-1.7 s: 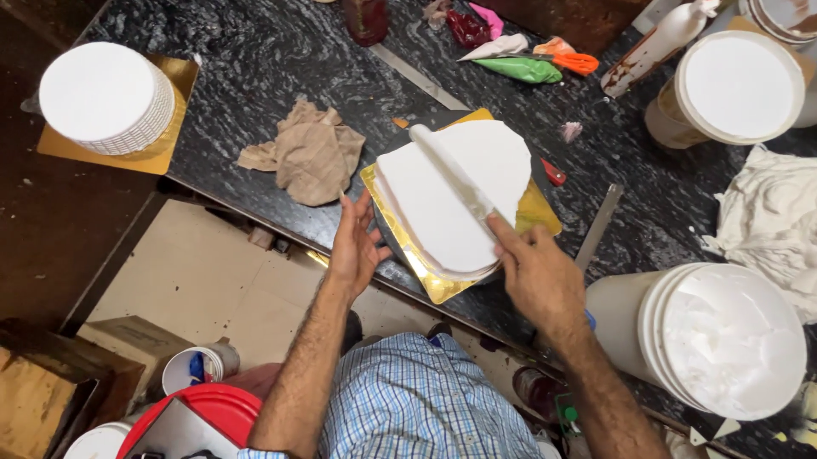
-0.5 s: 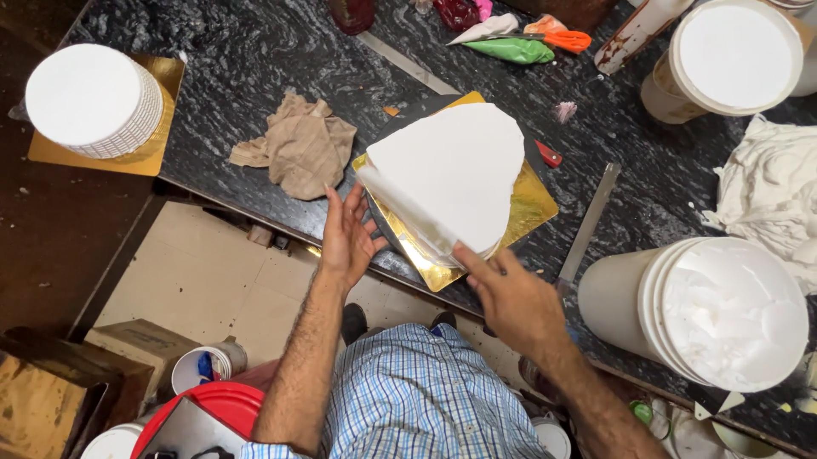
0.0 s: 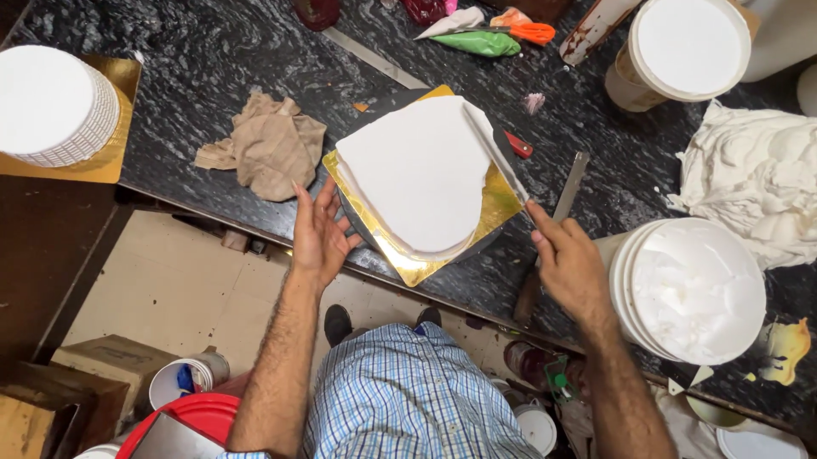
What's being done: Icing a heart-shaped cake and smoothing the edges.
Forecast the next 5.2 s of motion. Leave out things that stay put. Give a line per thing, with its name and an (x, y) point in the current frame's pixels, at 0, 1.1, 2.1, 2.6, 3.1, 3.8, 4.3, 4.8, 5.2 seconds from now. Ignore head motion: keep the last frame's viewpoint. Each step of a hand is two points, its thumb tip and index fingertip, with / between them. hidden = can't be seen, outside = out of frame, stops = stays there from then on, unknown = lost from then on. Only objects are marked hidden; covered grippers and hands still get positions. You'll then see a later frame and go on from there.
heart-shaped cake on gold board: (419, 176) (442, 180) (460, 176) (441, 172) (425, 179) (420, 164) (440, 160) (443, 164) (429, 160)
dark round turntable: (421, 191) (432, 187) (451, 180) (436, 188) (414, 197) (407, 184) (436, 177) (436, 184) (428, 184)
blue-handled palette knife: (517, 189) (507, 247) (638, 435) (625, 365) (451, 225) (461, 264) (718, 333) (630, 444) (559, 288)
left hand: (295, 187)/(338, 174) (330, 257)/(389, 251) (362, 256)/(407, 260) (322, 234)/(370, 224) (351, 249)/(401, 244) (329, 235)/(388, 232) (308, 218)/(366, 200) (308, 205)/(352, 190) (340, 234)/(386, 227)
right hand: (534, 235)/(530, 203) (527, 300)/(523, 264) outside/(634, 458) (623, 443)/(635, 402) (475, 280)/(456, 242) (506, 307)/(470, 277) (691, 403)/(720, 366) outside (589, 359)/(578, 316)

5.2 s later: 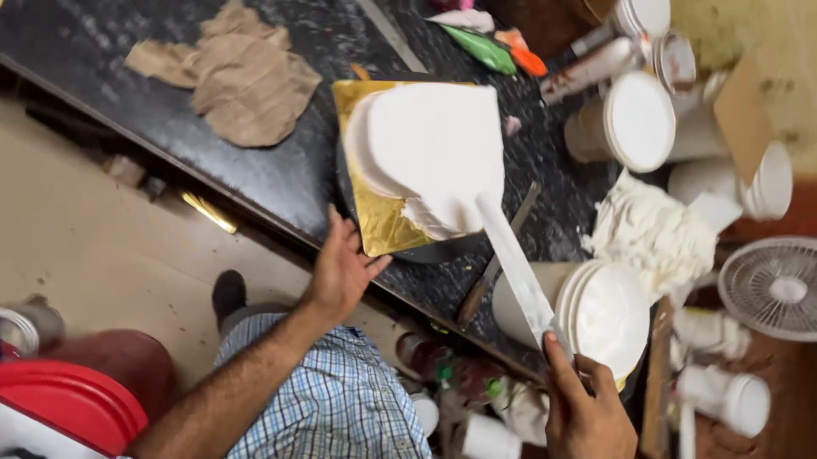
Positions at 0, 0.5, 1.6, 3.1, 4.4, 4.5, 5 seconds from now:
heart-shaped cake on gold board: (428, 156) (436, 144) (457, 165) (432, 145) (446, 163) stops
dark round turntable: (419, 179) (423, 169) (437, 171) (413, 164) (426, 165) stops
blue-handled palette knife: (536, 310) (499, 263) (617, 382) (471, 200) (484, 275) (481, 290) (579, 395)
left hand: (326, 210)/(363, 211) (327, 216)/(353, 208) (342, 193)/(362, 188) (371, 247)/(373, 211) (328, 164)/(338, 142) (330, 168)/(341, 143) (344, 195)/(355, 169)
right hand: (549, 375)/(554, 338) (542, 321)/(521, 285) (587, 433)/(613, 410) (504, 249)/(488, 213) (528, 314)/(505, 288) (516, 328)/(503, 301) (554, 444)/(583, 426)

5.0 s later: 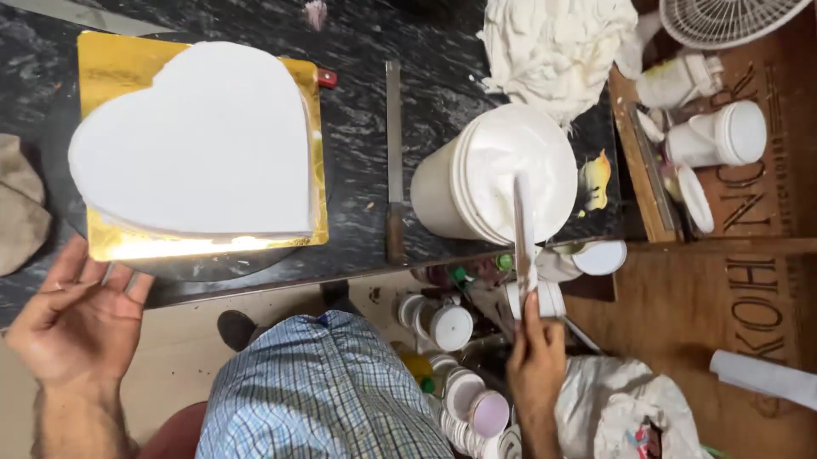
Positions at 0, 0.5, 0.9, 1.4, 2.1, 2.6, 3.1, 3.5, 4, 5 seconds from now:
heart-shaped cake on gold board: (204, 147) (205, 135) (169, 141) (161, 137) (192, 126) (203, 150) stops
dark round turntable: (192, 159) (195, 157) (179, 168) (168, 155) (200, 158) (215, 174) stops
blue-handled palette knife: (527, 268) (478, 187) (408, 73) (314, 9) outside (548, 251) (595, 324) (518, 319) (555, 249) (566, 153)
stacked white bucket of icing: (500, 176) (500, 176) (500, 176) (500, 176) (500, 176) (500, 176) (522, 186) (542, 214) (516, 202) (518, 161)
left hand: (87, 276)/(90, 230) (158, 284)/(143, 237) (146, 278)/(142, 229) (173, 283)/(161, 233) (236, 298)/(241, 251) (378, 304)/(386, 286) (529, 150)/(490, 157) (592, 248)/(557, 220) (505, 175)/(476, 184) (389, 220)/(398, 230)

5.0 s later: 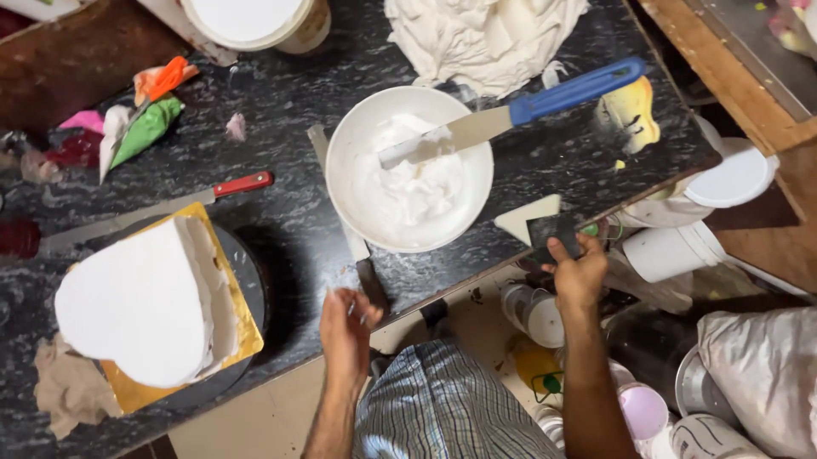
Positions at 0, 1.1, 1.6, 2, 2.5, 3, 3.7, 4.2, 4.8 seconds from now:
heart-shaped cake on gold board: (147, 303) (147, 303) (147, 303) (147, 303) (147, 303) (171, 324) (169, 324) (151, 324) (130, 331)
dark round turntable: (172, 312) (172, 312) (172, 312) (172, 312) (172, 312) (172, 312) (188, 326) (178, 327) (163, 329)
cream triangular scraper: (523, 219) (523, 219) (487, 286) (287, 426) (299, 409) (240, 265) (188, 267) (199, 323) (206, 328)
black square scraper: (554, 237) (307, 301) (307, 301) (307, 301) (307, 301) hidden hidden hidden hidden
crumpled brown cloth: (71, 386) (71, 386) (80, 384) (279, 439) (168, 448) (93, 438) stops
left hand: (331, 294)/(351, 296) (109, 451)/(122, 445) (129, 352)/(102, 358) (260, 422)/(251, 417) outside/(151, 446) (126, 407)/(147, 384) (125, 407)/(148, 385) (132, 413)/(156, 391) (226, 444)/(219, 403)
right hand: (551, 239)/(565, 233) (454, 268)/(491, 258) (507, 302)/(508, 308) (311, 429)/(314, 428) (342, 413)/(334, 407) (276, 280)/(268, 270) (229, 291)/(219, 272) (244, 343)/(234, 323) (249, 351)/(238, 330)

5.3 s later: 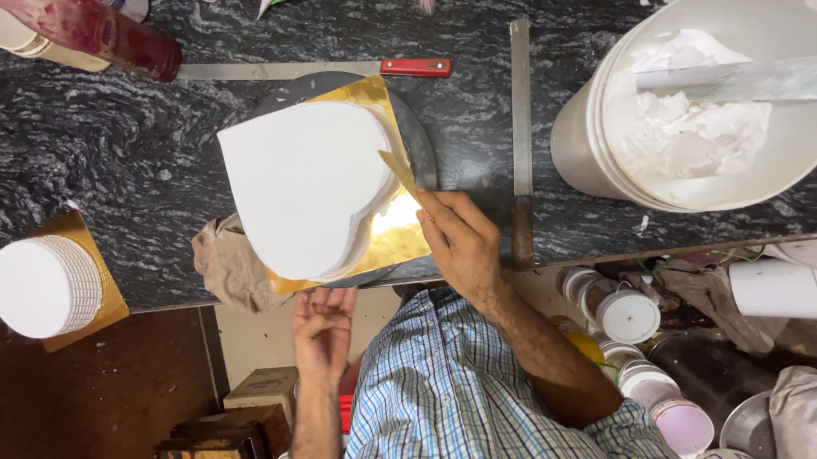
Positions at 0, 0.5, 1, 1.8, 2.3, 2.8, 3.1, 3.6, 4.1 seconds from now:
cream triangular scraper: (401, 172) (386, 173) (695, 173) (410, 205) (427, 187) (390, 216) (427, 241) (409, 266) (392, 234)
left hand: (334, 318)/(318, 272) (361, 334)/(361, 282) (355, 320)/(349, 267) (306, 311)/(298, 267) (302, 308)/(296, 260) (311, 312)/(305, 263) stops
right hand: (421, 214)/(420, 188) (407, 218)/(406, 192) (685, 242)/(699, 214) (439, 223)/(436, 205) (453, 212)/(450, 200) (420, 244)/(416, 227) (456, 263)/(453, 246) (443, 281)/(437, 262) (423, 268)/(416, 248)

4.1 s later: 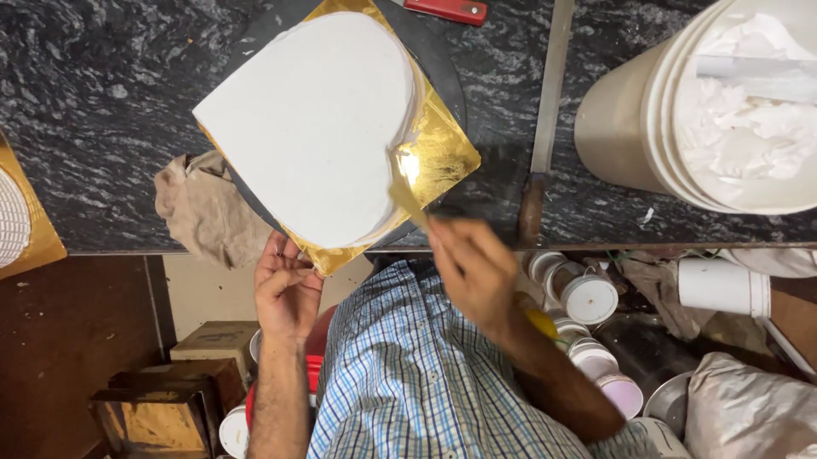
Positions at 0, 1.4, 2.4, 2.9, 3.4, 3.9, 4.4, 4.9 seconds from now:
heart-shaped cake on gold board: (317, 128) (305, 121) (344, 112) (338, 109) (334, 106) (332, 111) (333, 128) (325, 126)
dark round turntable: (342, 121) (338, 120) (359, 120) (350, 126) stops
cream triangular scraper: (406, 198) (775, 217) (701, 252) (391, 195) (398, 199) outside (573, 221) (416, 169)
left hand: (300, 271)/(295, 218) (256, 246)/(250, 196) (267, 245)/(258, 198) (343, 282)/(342, 223) (295, 264)/(291, 206) (270, 253)/(265, 195) (267, 258)/(282, 210) (247, 245)/(253, 189)
right hand: (434, 238)/(431, 216) (752, 246)/(770, 229) (690, 295)/(685, 291) (420, 223)/(420, 207) (432, 220)/(432, 204) (777, 264)/(772, 273) (584, 264)/(585, 253) (438, 201)/(439, 183)

